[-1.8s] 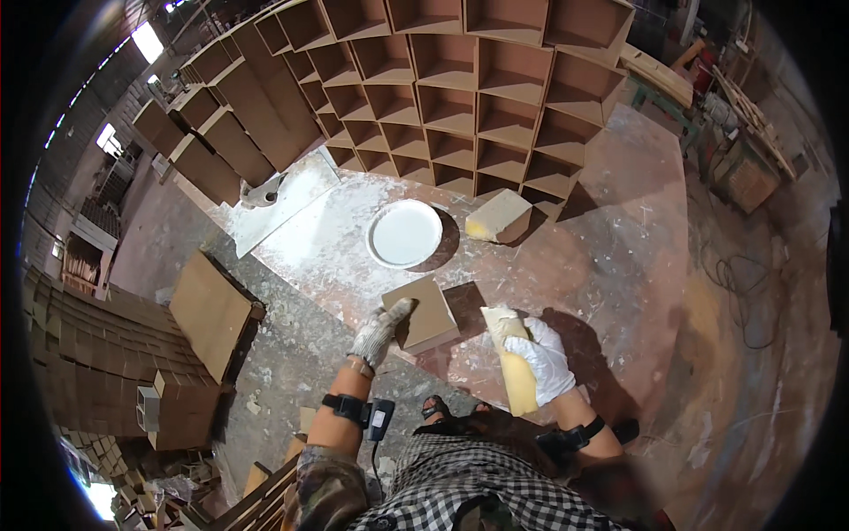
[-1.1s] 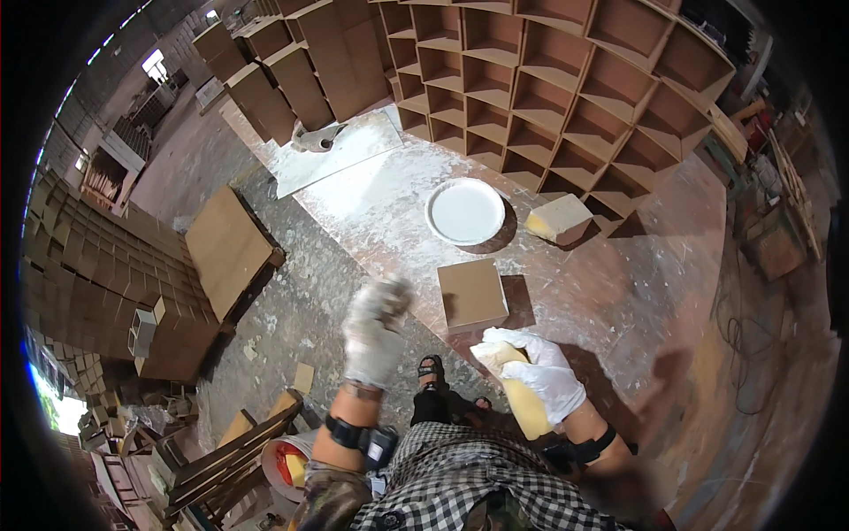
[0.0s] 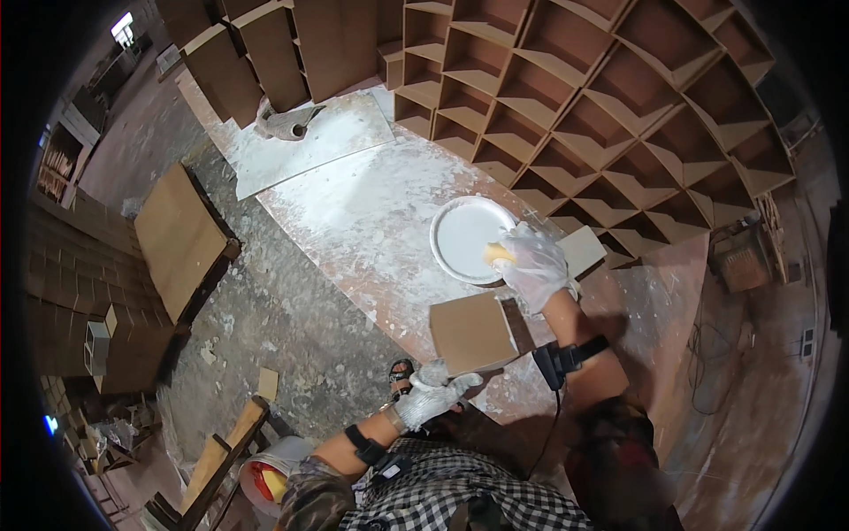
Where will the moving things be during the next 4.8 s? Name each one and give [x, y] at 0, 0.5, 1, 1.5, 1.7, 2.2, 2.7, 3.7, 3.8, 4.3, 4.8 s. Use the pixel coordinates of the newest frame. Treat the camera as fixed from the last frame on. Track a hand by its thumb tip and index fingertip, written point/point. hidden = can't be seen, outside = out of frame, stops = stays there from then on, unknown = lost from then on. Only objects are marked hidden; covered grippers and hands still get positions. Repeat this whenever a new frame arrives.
small open wooden box: [472, 333] [451, 326] [473, 328] [472, 332] [472, 329] [484, 327] [479, 327] [530, 324] [533, 325] [534, 331] [579, 351]
yellow sponge: [504, 256] [495, 257] [538, 335] [515, 348] [515, 342] [524, 315] [512, 320] [578, 331] [575, 325] [581, 410] [633, 426]
left hand: [476, 384]/[475, 371] [459, 364]/[460, 356] [474, 378]/[475, 368] [475, 372]/[475, 358] [472, 370]/[475, 357] [484, 373]/[485, 358] [489, 375]/[495, 356] [512, 367]/[528, 346] [509, 367]/[526, 347] [484, 362]/[506, 339] [532, 373]/[540, 362]
right hand: [504, 264]/[503, 246] [492, 261]/[499, 250] [526, 332]/[518, 309] [511, 343]/[515, 313] [510, 340]/[511, 312] [515, 302]/[520, 283] [502, 311]/[505, 287] [580, 338]/[585, 305] [575, 327]/[581, 295] [574, 405]/[572, 380] [638, 412]/[645, 390]

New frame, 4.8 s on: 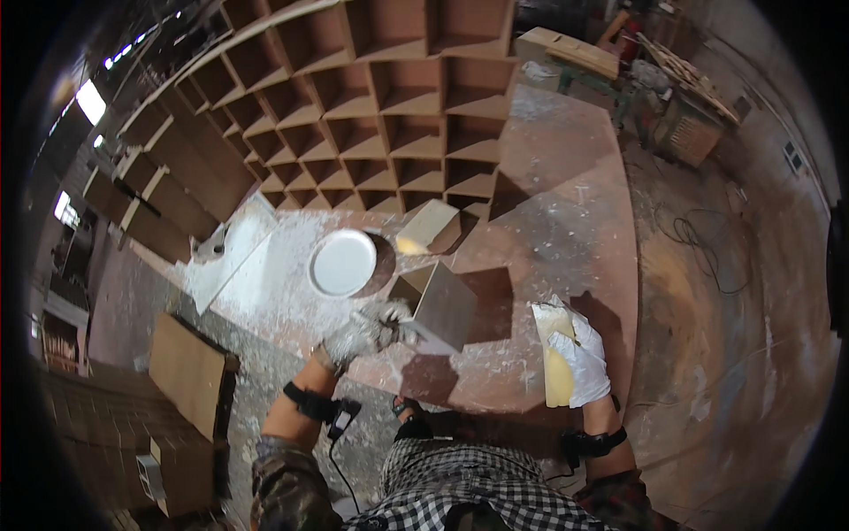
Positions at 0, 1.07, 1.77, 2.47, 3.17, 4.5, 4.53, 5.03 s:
small open wooden box: [432, 307] [439, 349] [439, 343] [433, 280] [427, 258] [559, 190] [563, 185] [586, 201]
yellow sponge: [554, 354] [470, 367] [519, 303] [456, 351] [506, 304] [548, 330] [560, 332] [673, 235]
left hand: [412, 345]/[413, 333] [433, 367]/[441, 352] [424, 358]/[434, 351] [417, 316]/[424, 297] [428, 275]/[439, 253] [526, 163]/[556, 169] [528, 156]/[557, 163] [586, 214]/[576, 189]
right hand: [549, 338]/[546, 311] [457, 357]/[456, 336] [514, 276]/[509, 260] [470, 366]/[453, 334] [493, 331]/[488, 288] [568, 340]/[556, 314] [574, 345]/[565, 320] [692, 234]/[691, 216]

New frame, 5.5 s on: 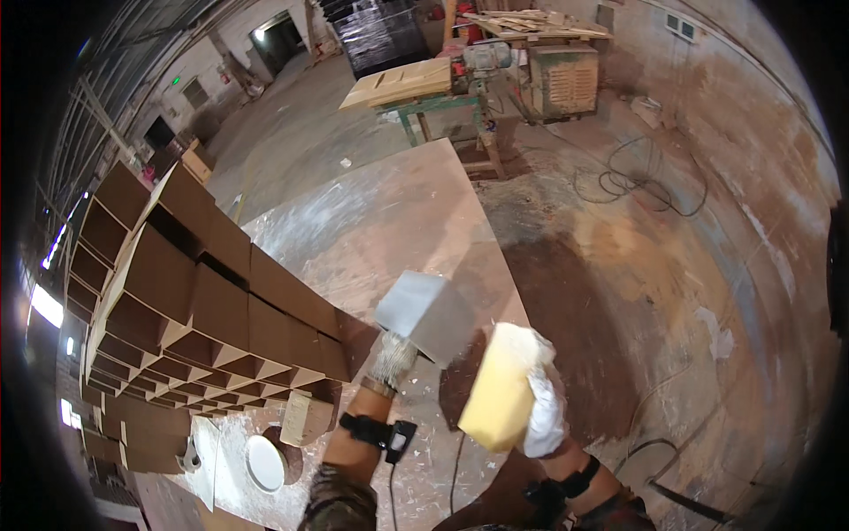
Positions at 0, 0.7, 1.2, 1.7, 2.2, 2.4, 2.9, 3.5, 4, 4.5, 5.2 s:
small open wooden box: [426, 316] [415, 299] stops
small open wooden box: [157, 272] [157, 272] [157, 272] [157, 272] [143, 293] [154, 370] [329, 516] [318, 520] [343, 508] stops
yellow sponge: [503, 388] [531, 422] [525, 423] [505, 454] [510, 500] [495, 491] [352, 507] [334, 512] [315, 506] [344, 514] [311, 519]
left hand: [423, 334]/[425, 317] [436, 299]/[428, 292] [383, 385]/[379, 365] [162, 340]/[142, 324] [157, 279]/[157, 266] [176, 444]/[171, 417] [341, 526]/[346, 512] [319, 527]/[321, 512] [360, 522]/[361, 511] stops
right hand: [540, 365]/[521, 341] [558, 404]/[533, 402] [554, 400]/[521, 401] [525, 440]/[503, 427] [529, 493]/[508, 470] [509, 485]/[492, 463] [370, 517]/[340, 499] [347, 519]/[323, 504] [312, 502]/[295, 490] [343, 513]/[329, 497] [307, 515]/[292, 498]

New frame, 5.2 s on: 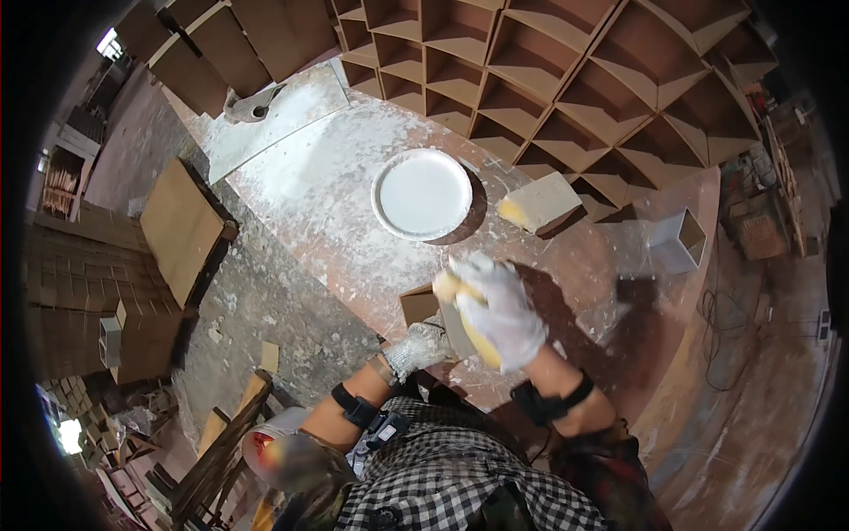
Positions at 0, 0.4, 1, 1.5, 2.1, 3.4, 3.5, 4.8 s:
small open wooden box: [444, 319] [443, 315] [455, 316] [452, 314] [456, 309] [437, 305] [435, 305] [448, 301]
yellow sponge: [466, 316] [463, 324] [483, 268] [525, 363] [487, 372] [496, 368] [501, 367] [488, 330]
left hand: [455, 354]/[458, 339] [459, 349]/[466, 338] [461, 344]/[462, 329] [438, 350]/[453, 335] [465, 338]/[470, 315] [458, 320]/[460, 292] [454, 318]/[454, 291] [468, 334]/[468, 305]
right hand: [468, 309]/[460, 271] [466, 316]/[452, 281] [510, 275]/[489, 257] [532, 375]/[523, 366] [514, 370]/[488, 361] [514, 365]/[497, 346] [519, 372]/[505, 352] [486, 315]/[481, 296]

